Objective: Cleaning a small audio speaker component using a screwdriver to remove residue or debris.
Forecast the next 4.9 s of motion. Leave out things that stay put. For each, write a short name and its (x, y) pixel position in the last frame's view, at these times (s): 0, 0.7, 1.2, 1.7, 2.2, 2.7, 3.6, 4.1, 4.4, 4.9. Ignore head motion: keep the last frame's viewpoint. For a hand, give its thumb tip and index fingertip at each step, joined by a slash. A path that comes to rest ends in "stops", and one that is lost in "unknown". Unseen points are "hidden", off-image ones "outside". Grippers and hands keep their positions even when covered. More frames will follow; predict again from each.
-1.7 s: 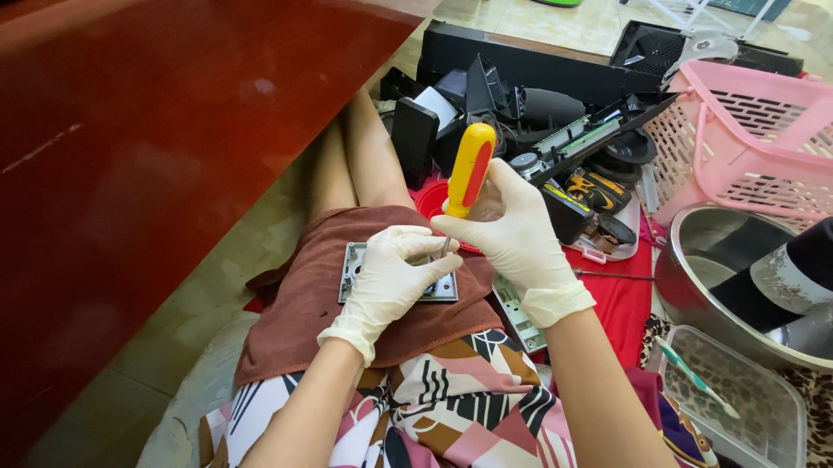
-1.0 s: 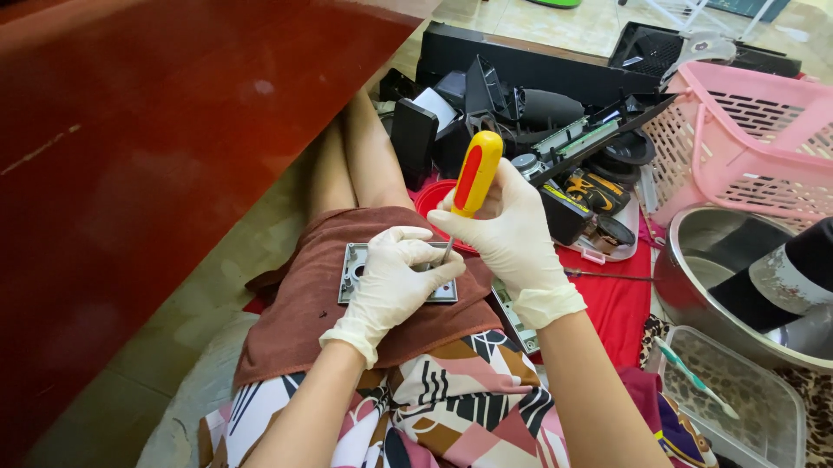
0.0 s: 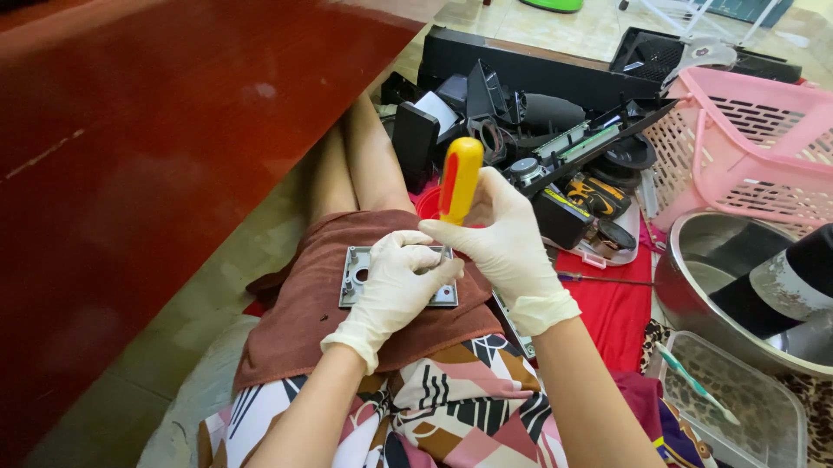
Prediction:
yellow and red screwdriver: (457, 196) (441, 190) (439, 194) (453, 194) (448, 197) (457, 193) (457, 202) (464, 203) (452, 201) (448, 203)
left hand: (460, 269)/(450, 273) (456, 257)/(446, 282) (453, 258)/(437, 277) (454, 258)/(443, 280) (455, 259)/(442, 286) (461, 259)/(444, 285) (461, 261)/(445, 290) (463, 262)/(445, 289) (455, 263)/(453, 285) (454, 266)/(454, 279)
right hand: (417, 229)/(445, 185) (416, 220)/(423, 181) (416, 226)/(436, 175) (417, 217)/(440, 166) (415, 210)/(438, 157) (416, 210)/(452, 158) (412, 216)/(438, 176) (420, 215)/(456, 178) (422, 217)/(431, 188) (419, 227)/(442, 193)

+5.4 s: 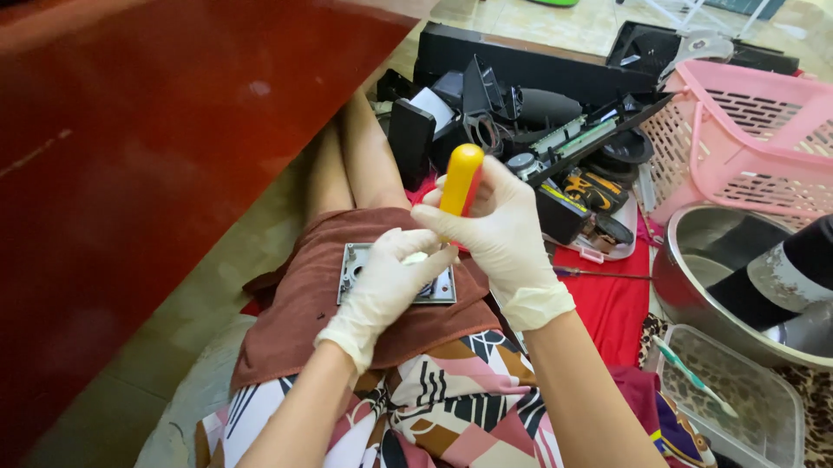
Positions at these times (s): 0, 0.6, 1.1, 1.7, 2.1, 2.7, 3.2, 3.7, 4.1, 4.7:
yellow and red screwdriver: (457, 196) (466, 195) (449, 189) (439, 194) (437, 192) (415, 188) (410, 182) (418, 187) (425, 186) (460, 198)
left hand: (451, 256)/(457, 246) (458, 260)/(458, 249) (461, 265)/(455, 247) (455, 267)/(456, 254) (453, 264)/(453, 254) (446, 262)/(444, 266) (443, 254)/(438, 265) (443, 254)/(433, 271) (453, 257)/(448, 271) (458, 274)/(462, 264)
right hand: (421, 221)/(444, 183) (440, 207)/(438, 188) (408, 202)/(415, 168) (407, 191)/(422, 135) (402, 190)/(423, 160) (393, 189)/(412, 121) (397, 191)/(428, 116) (380, 180)/(419, 122) (389, 175)/(402, 160) (427, 139)/(423, 162)

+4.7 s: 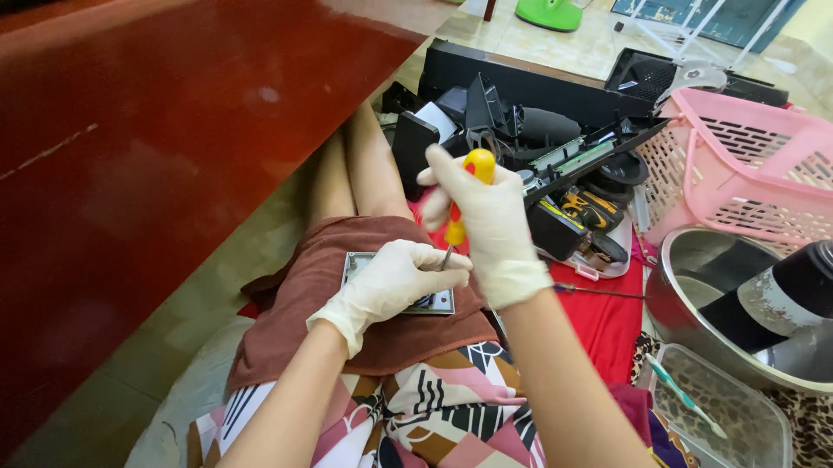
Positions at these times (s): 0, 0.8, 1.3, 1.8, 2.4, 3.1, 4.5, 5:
yellow and red screwdriver: (466, 208) (479, 202) (451, 212) (441, 208) (453, 202) (461, 205) (472, 202) (451, 196)
left hand: (461, 282)/(465, 272) (459, 277)/(461, 280) (468, 280)/(464, 294) (462, 269)/(465, 289) (463, 276)/(471, 291) (470, 277)/(477, 267) (504, 232)/(494, 216) (515, 238)/(504, 221)
right hand: (436, 151)/(432, 172) (425, 129)/(432, 170) (414, 178)/(461, 221) (400, 168)/(379, 166) (418, 131)/(428, 163) (491, 102)/(444, 157) (453, 181)/(490, 179) (428, 181)/(457, 174)

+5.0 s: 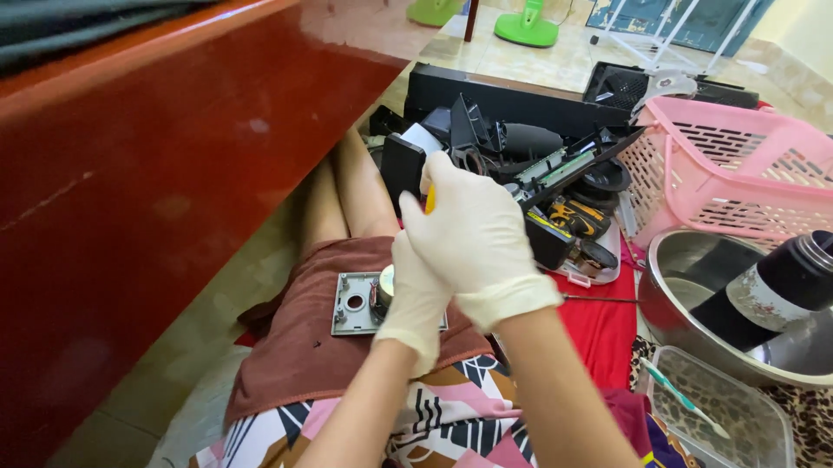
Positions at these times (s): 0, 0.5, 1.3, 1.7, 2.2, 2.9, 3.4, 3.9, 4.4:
yellow and red screwdriver: (431, 214) (447, 210) (443, 218) (444, 221) (428, 219) (441, 210) (448, 214) (452, 213) (462, 221)
left hand: (495, 253)/(484, 236) (499, 250)/(488, 231) (473, 248)/(464, 230) (457, 238)/(446, 221) (448, 233)/(436, 217) (469, 229)/(464, 222) (463, 194)/(462, 197) (481, 241)/(467, 231) (495, 245)/(485, 231)
right hand: (406, 202)/(434, 193) (425, 199)/(470, 200) (419, 209)/(448, 205) (421, 207)/(438, 203) (397, 211)/(411, 206) (415, 173)/(463, 196) (408, 185)/(436, 198) (422, 176)/(466, 205) (444, 166)/(485, 203)

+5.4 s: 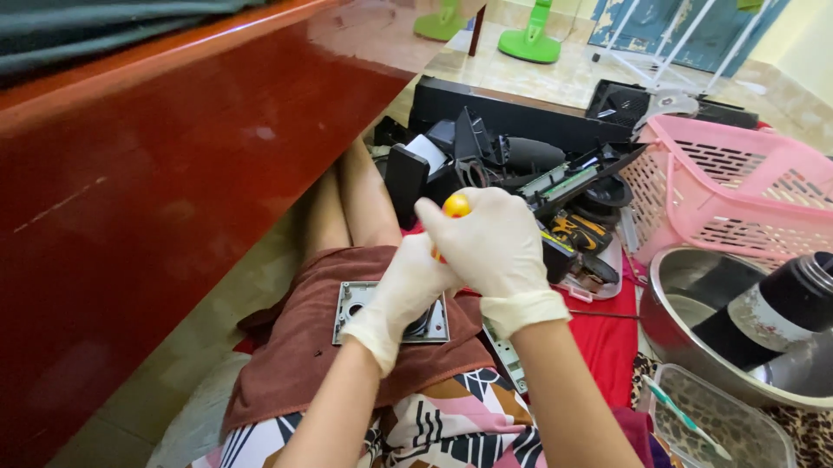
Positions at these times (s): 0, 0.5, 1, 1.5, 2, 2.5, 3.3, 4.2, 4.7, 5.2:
yellow and red screwdriver: (446, 237) (447, 236) (443, 227) (470, 235) (507, 224) (492, 222) (463, 229) (454, 239) (455, 248) (462, 254)
small dark screw: (316, 354) (316, 354) (316, 354) hidden hidden hidden hidden hidden (356, 259) (358, 263)
left hand: (460, 255)/(455, 241) (476, 260)/(466, 245) (487, 253)/(467, 246) (424, 267)/(416, 235) (396, 330)/(400, 317) (415, 336)/(423, 321) (315, 285)/(319, 278) (313, 332)/(314, 324) (366, 269)/(369, 257) (364, 293)/(379, 262)
right hand: (419, 206)/(451, 222) (422, 201)/(455, 213) (425, 212)/(444, 200) (477, 181)/(503, 200) (569, 196)/(565, 210) (556, 193)/(551, 213) (512, 204)/(516, 238) (501, 209)/(504, 243) (503, 217)/(509, 248) (512, 227)/(516, 253)

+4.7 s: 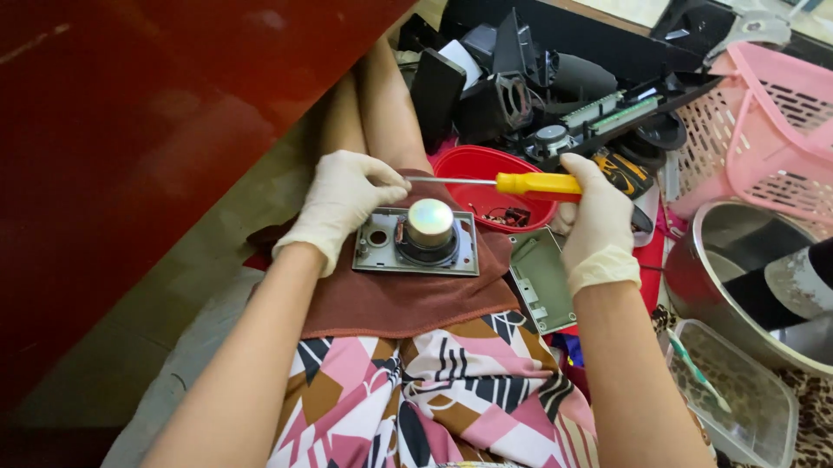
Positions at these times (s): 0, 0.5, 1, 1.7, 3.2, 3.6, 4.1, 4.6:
yellow and red screwdriver: (509, 183) (514, 192) (518, 191) (511, 172) (432, 133) (419, 119) (414, 116) (402, 123)
left hand: (406, 197)/(410, 184) (400, 223)/(419, 191) (396, 224)/(417, 198) (399, 224)/(414, 197) (394, 224)/(408, 203) (390, 224)/(407, 201) (390, 221)/(402, 201) (427, 167)/(411, 147)
right hand: (574, 152)/(574, 190) (580, 165)/(579, 197) (585, 162)/(588, 194) (581, 123)/(575, 153) (430, 59)/(451, 81) (404, 85)/(432, 79) (394, 89)/(419, 87) (353, 68)/(410, 93)

